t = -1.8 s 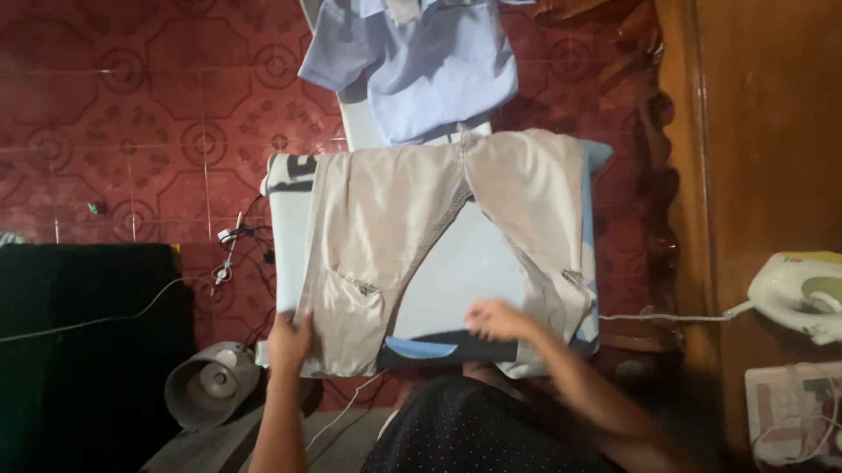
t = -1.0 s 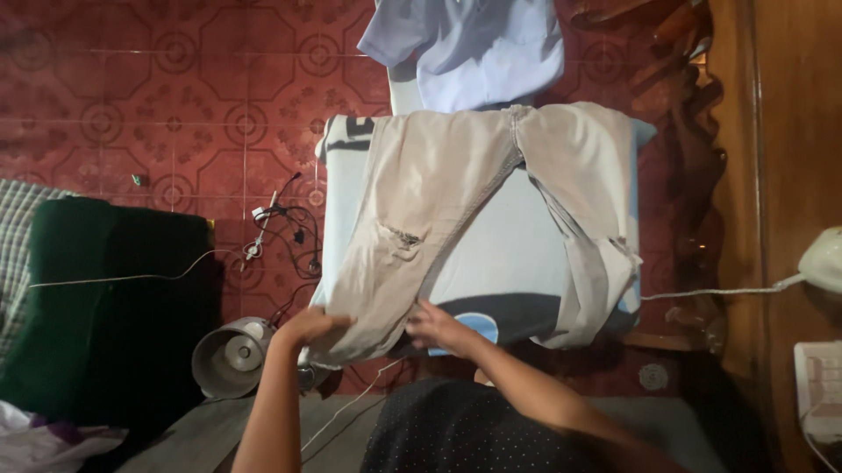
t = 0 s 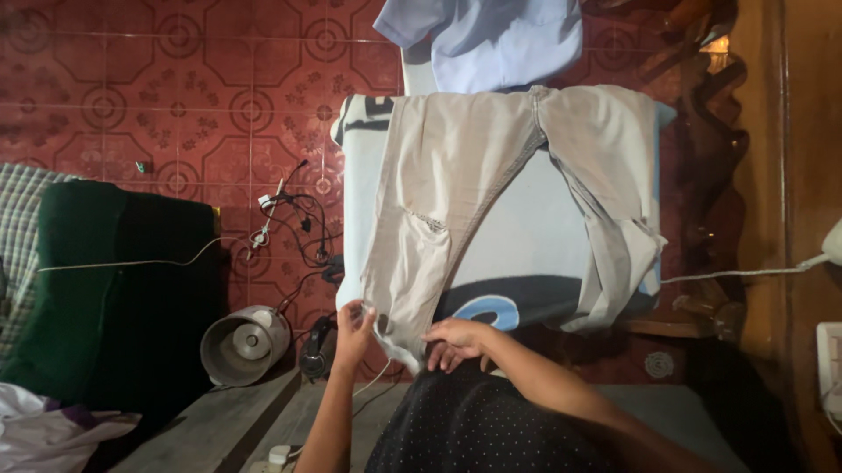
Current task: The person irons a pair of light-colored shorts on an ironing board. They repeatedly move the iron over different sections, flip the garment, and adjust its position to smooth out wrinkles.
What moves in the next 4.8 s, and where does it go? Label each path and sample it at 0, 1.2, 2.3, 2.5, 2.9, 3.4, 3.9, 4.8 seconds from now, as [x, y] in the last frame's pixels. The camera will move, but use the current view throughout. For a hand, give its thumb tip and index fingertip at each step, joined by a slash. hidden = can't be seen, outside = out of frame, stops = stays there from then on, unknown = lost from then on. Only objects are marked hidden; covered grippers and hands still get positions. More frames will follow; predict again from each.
beige ripped trousers: [480, 164] [504, 154] [502, 144] [502, 144] [516, 121] [493, 159] [466, 156] [513, 145]
yellow and white clothes iron: [834, 243] [834, 243] [751, 348] [669, 319] [501, 176] [472, 210] [496, 182] [486, 162]
left hand: [372, 312]/[360, 302] [388, 267]/[370, 232] [458, 242]/[449, 208] [446, 232]/[443, 213] [391, 157]/[384, 149] [389, 122]/[378, 126] [379, 124]/[370, 129] [399, 177]/[385, 181]
right hand: [425, 337]/[427, 344] [715, 282]/[717, 277] [742, 376]/[763, 364] [686, 340]/[697, 320] [496, 167]/[515, 128] [455, 207]/[460, 172] [487, 176]/[499, 144] [479, 150]/[493, 120]

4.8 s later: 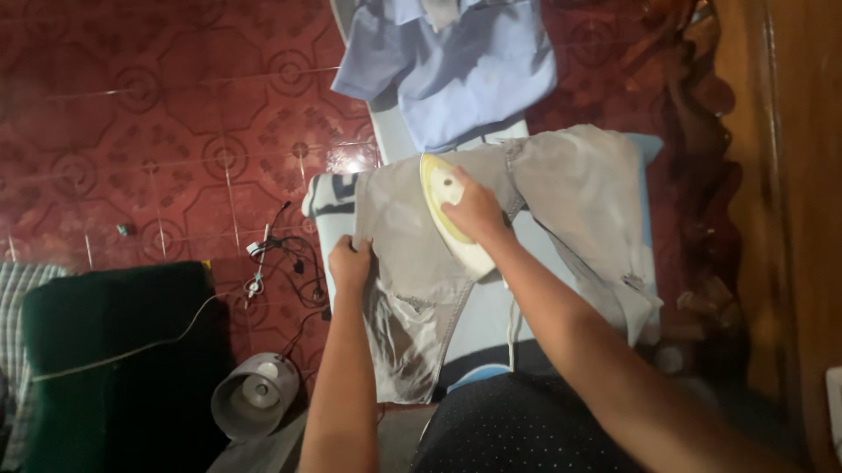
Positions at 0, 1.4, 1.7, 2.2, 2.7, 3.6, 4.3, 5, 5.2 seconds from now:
beige ripped trousers: [480, 197] [460, 203] [459, 206] [456, 207] stops
yellow and white clothes iron: [455, 213] [398, 249] [409, 278] [421, 282] [423, 274] [474, 332] [404, 344] [403, 359] [402, 361]
left hand: [368, 237]/[355, 240] [355, 291]/[354, 304] [358, 305]/[345, 303] [347, 324]/[340, 324] [341, 334]/[333, 331] [348, 367]/[347, 373] stops
right hand: [445, 205]/[456, 167] [392, 257]/[381, 226] [411, 291]/[391, 264] [420, 292]/[400, 264] [421, 277]/[408, 246] [474, 343]/[456, 305] [396, 342]/[396, 302] [396, 360]/[390, 323] [400, 363]/[387, 330]

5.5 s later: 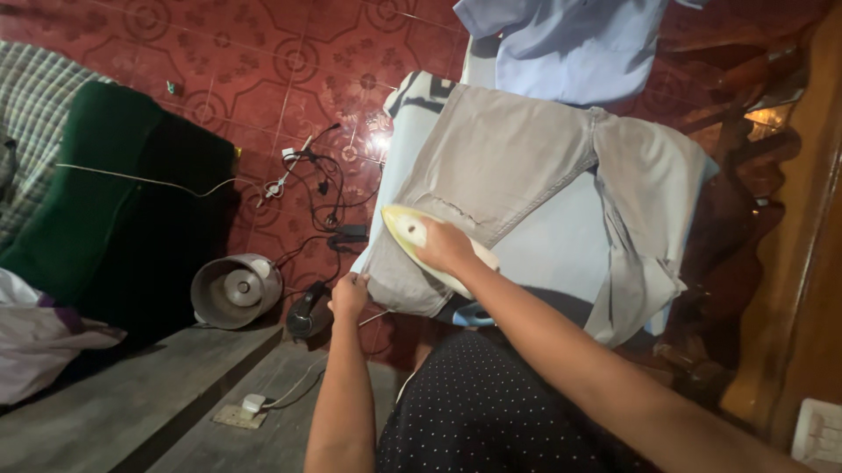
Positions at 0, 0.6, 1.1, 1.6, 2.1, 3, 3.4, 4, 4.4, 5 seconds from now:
beige ripped trousers: [533, 162] [531, 161] [531, 160] [560, 154] stops
yellow and white clothes iron: [433, 246] [421, 255] [444, 279] [468, 277] [515, 271] [504, 244] [558, 175] [520, 228] [516, 142] [493, 193]
left hand: [366, 275]/[360, 278] [364, 310]/[355, 312] [346, 323]/[337, 325] [359, 300]/[338, 282] [459, 278]/[428, 232] [459, 278]/[428, 229] [457, 279]/[426, 232] [458, 279]/[427, 231] stops
right hand: [418, 246]/[419, 220] [406, 260]/[410, 238] [428, 280]/[433, 245] [458, 291]/[451, 257] [511, 262]/[532, 244] [500, 236]/[519, 220] [565, 155]/[585, 155] [516, 221]/[530, 201] [512, 126]/[528, 109] [485, 193]/[485, 170]

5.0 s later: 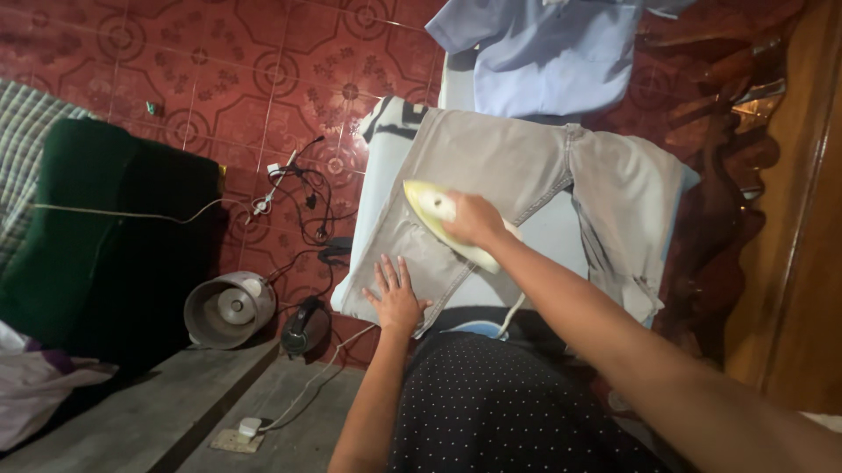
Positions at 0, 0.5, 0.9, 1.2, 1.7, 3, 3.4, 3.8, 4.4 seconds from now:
yellow and white clothes iron: [455, 222] [433, 218] [430, 213] [434, 202] [431, 207] [475, 197] [463, 202] [458, 202] [448, 197]
left hand: [431, 304]/[399, 257] [431, 305]/[398, 257] [430, 305]/[400, 257] [415, 292]/[390, 263] [360, 265]/[354, 269] [385, 225]/[375, 220] [378, 211]/[373, 218] [378, 213]/[372, 221] [375, 219]/[368, 218]
right hand: [447, 223]/[447, 199] [429, 229]/[412, 205] [429, 226]/[408, 201] [432, 216]/[414, 195] [433, 230]/[404, 220] [471, 209]/[458, 180] [463, 225]/[442, 205] [453, 220]/[435, 200] [442, 205]/[431, 180]

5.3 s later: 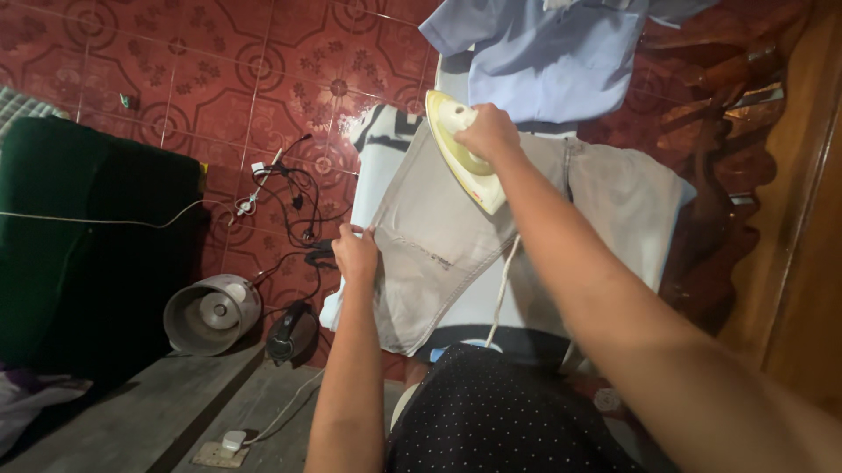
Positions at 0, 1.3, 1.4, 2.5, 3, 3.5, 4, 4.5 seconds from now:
beige ripped trousers: [493, 217] [501, 178] [500, 179] [504, 178] [507, 169] [523, 176] stops
yellow and white clothes iron: [464, 150] [399, 270] [398, 271] [401, 302] [384, 252] [395, 242] [416, 282] [488, 316]
left hand: [372, 226]/[358, 230] [333, 299]/[326, 304] [334, 297]/[327, 302] [339, 292]/[332, 298] [345, 314]/[336, 317] [340, 333]/[327, 332] [334, 321]/[310, 304] [393, 277]/[369, 249]
right hand: [459, 137]/[473, 110] [389, 271]/[390, 239] [386, 274]/[386, 243] [387, 299]/[393, 266] [377, 243]/[388, 202] [387, 233]/[390, 195] [404, 276]/[405, 239] [477, 314]/[477, 274]

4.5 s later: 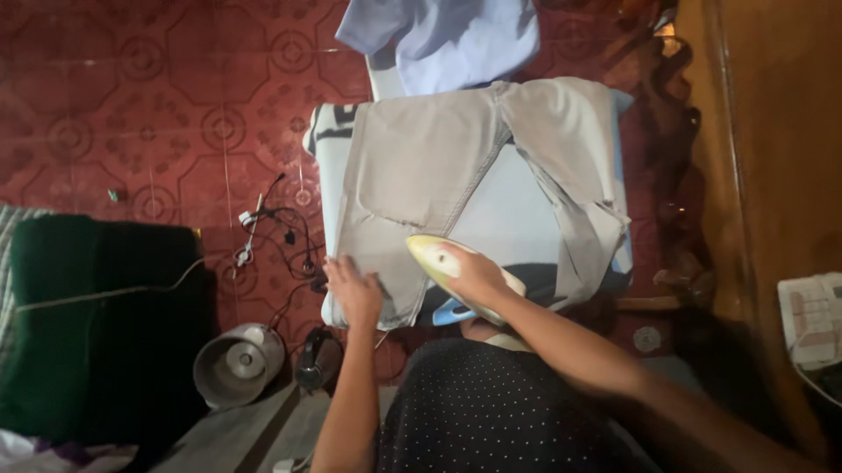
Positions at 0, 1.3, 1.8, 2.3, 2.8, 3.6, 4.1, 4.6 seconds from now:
yellow and white clothes iron: [460, 276] [480, 190] [463, 182] [410, 144] [390, 174] [493, 216] [612, 244] outside
left hand: [371, 272]/[341, 253] [425, 269]/[378, 238] [421, 269]/[373, 237] [423, 271]/[373, 238] [405, 266]/[355, 250] [390, 276]/[348, 258] [471, 215]/[446, 176] [588, 210]/[596, 188]
right hand: [450, 277]/[439, 241] [475, 179]/[491, 152] [455, 176]/[465, 143] [400, 130]/[405, 112] [378, 179]/[368, 158] [488, 214]/[488, 184] [625, 233]/[630, 240] [811, 222]/[826, 218]

